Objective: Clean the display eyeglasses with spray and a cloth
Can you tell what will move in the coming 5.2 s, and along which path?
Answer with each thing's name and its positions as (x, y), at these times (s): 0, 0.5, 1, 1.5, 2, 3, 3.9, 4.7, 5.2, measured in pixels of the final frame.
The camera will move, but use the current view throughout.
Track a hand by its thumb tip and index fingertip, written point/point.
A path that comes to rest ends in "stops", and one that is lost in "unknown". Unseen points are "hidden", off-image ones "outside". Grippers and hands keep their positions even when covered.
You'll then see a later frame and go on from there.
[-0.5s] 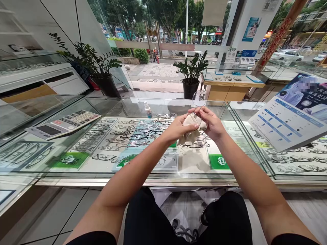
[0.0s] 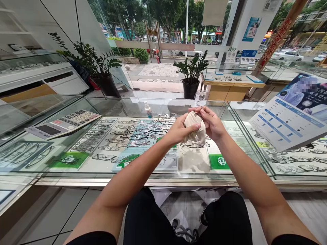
beige cleaning cloth: (195, 127) (192, 126) (194, 126) (197, 126) (193, 128) (192, 127) (194, 129) (185, 118) (186, 119)
left hand: (203, 125)/(200, 116) (203, 126)/(200, 114) (200, 125)/(199, 122) (203, 127)/(201, 116) (199, 117)/(197, 116) (199, 117)/(196, 115) (197, 115)/(196, 121) (188, 107)/(187, 115) (195, 117)/(190, 113)
right hand: (199, 110)/(198, 112) (198, 111)/(195, 113) (199, 110)/(197, 113) (199, 110)/(195, 112) (197, 112)/(190, 114) (196, 112)/(199, 116) (197, 112)/(197, 115) (193, 118)/(195, 123) (194, 117)/(196, 121)

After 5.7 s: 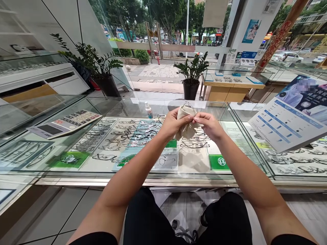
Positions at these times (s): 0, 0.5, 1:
left hand: (197, 117)/(190, 115) (189, 107)/(188, 118) (191, 110)/(188, 114)

